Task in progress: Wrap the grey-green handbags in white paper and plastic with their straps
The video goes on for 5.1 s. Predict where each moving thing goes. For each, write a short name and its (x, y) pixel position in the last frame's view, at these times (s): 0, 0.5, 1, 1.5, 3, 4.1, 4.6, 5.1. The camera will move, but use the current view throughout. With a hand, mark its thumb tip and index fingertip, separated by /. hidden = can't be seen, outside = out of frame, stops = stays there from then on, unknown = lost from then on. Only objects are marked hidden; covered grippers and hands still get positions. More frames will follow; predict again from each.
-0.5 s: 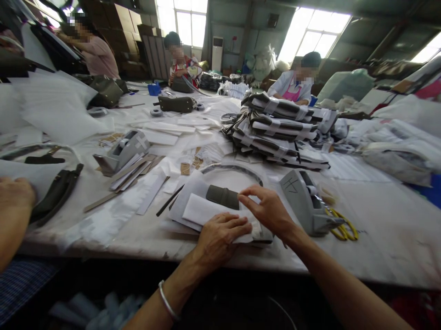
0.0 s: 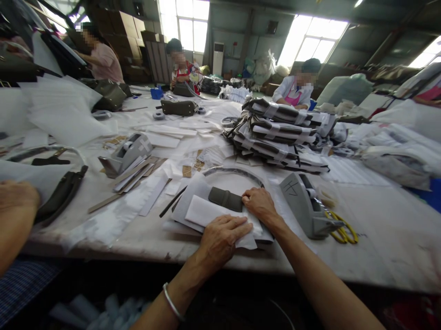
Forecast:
white wrapping strip: (251, 224) (245, 227) (250, 237) (256, 238) (254, 221) stops
left hand: (239, 232)/(253, 226) (239, 236)/(250, 235) (253, 257)/(247, 239) (245, 243)/(251, 237) (243, 226)/(243, 232) (257, 244)/(257, 235) stops
right hand: (246, 196)/(243, 198) (249, 241)/(244, 231) (256, 242)/(246, 241) (263, 250)/(257, 253) (250, 214)/(252, 219) (342, 203)/(343, 204) (331, 203)/(334, 197) (342, 236)/(345, 242)

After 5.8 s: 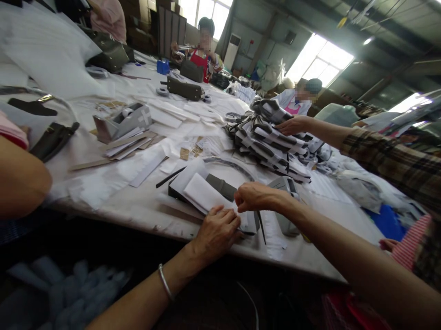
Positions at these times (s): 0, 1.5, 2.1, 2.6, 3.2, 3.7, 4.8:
grey-green handbag with white paper padding: (214, 196) (214, 195) (215, 196) (223, 199) stops
white wrapping strip: (242, 215) hidden (243, 209) (249, 205) stops
left hand: (241, 233)/(242, 223) (234, 225)/(240, 216) (193, 200)/(197, 189) (194, 202)/(201, 198) (188, 212)/(199, 203) (191, 215)/(199, 208) (192, 211)/(205, 198)
right hand: (242, 209)/(240, 211) (217, 204)/(213, 196) (210, 218)/(211, 197) (203, 214)/(200, 197) (204, 215)/(202, 197) (204, 217)/(199, 201) (208, 210)/(204, 200)

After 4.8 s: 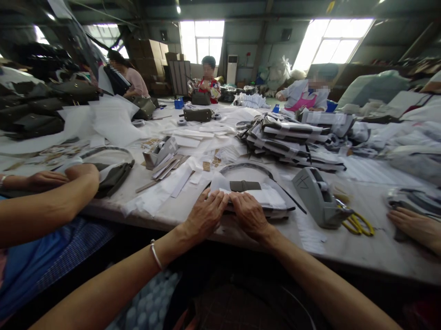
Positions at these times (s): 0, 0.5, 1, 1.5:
grey-green handbag with white paper padding: (247, 195) (245, 193) (240, 196) (238, 192)
right hand: (234, 207)/(229, 199) (231, 207)/(226, 202) (230, 187)/(226, 180) (265, 164)/(267, 166)

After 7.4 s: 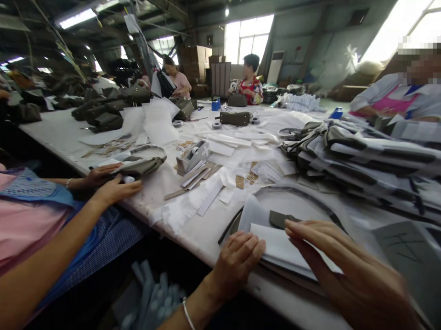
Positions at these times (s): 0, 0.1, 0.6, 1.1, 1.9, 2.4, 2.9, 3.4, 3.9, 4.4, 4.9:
grey-green handbag with white paper padding: (286, 243) (286, 241) (289, 239) (286, 234) (294, 239) (300, 244) (298, 242) (298, 244) (298, 243) (296, 245) (293, 247)
left hand: (255, 256)/(265, 244) (257, 256)/(265, 244) (255, 254)/(265, 243) (253, 252)/(264, 244) (249, 248)/(264, 242) (252, 250)/(270, 243) (250, 250)/(269, 243) stops
right hand: (303, 250)/(294, 236) (287, 229)/(281, 226) (254, 173)/(260, 181) (252, 172)/(250, 173) (366, 226)/(355, 220) (369, 233)/(360, 226) outside outside outside outside outside

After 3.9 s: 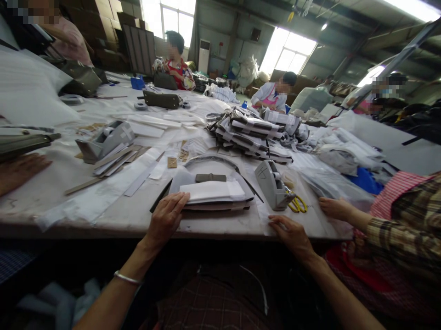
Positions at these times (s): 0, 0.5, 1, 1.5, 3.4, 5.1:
white wrapping strip: (235, 188) (235, 188) (235, 188) (235, 188) (235, 188) (228, 176)
white wrapping strip: (264, 216) (238, 197) (108, 294) (181, 221) (168, 189) (164, 195)
left hand: (177, 209)/(191, 194) (177, 209)/(190, 195) (177, 209)/(189, 197) (182, 207)/(187, 197) (182, 210)/(188, 197) (163, 202)/(164, 188)
right hand: (273, 223)/(271, 224) (240, 225)/(242, 227) outside/(138, 324) (193, 173)/(197, 173) (145, 207)/(138, 203) (196, 214)/(187, 212)

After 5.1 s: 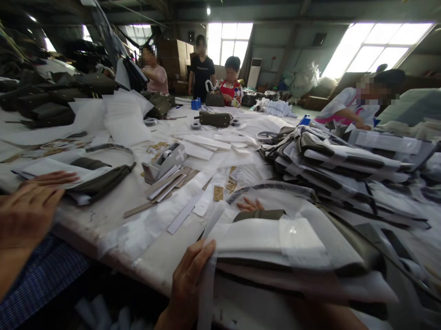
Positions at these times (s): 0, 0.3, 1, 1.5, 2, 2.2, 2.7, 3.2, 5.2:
grey-green handbag with white paper padding: (276, 243) (274, 236) (282, 258) (281, 258) (272, 255) (273, 253) (277, 259) stops
white wrapping strip: (303, 240) (299, 227) (326, 270) stops
white wrapping strip: (210, 252) (215, 259) (245, 274) (246, 282) (246, 273) (247, 275) (245, 282) (238, 284) (241, 248)
left hand: (207, 262)/(212, 244) (210, 258)/(216, 241) (231, 264)/(248, 253) (236, 268)/(248, 255) (234, 272)/(251, 258) (236, 272)/(252, 259) (231, 267)/(250, 259) (236, 276)/(251, 266) (229, 273)/(250, 264)

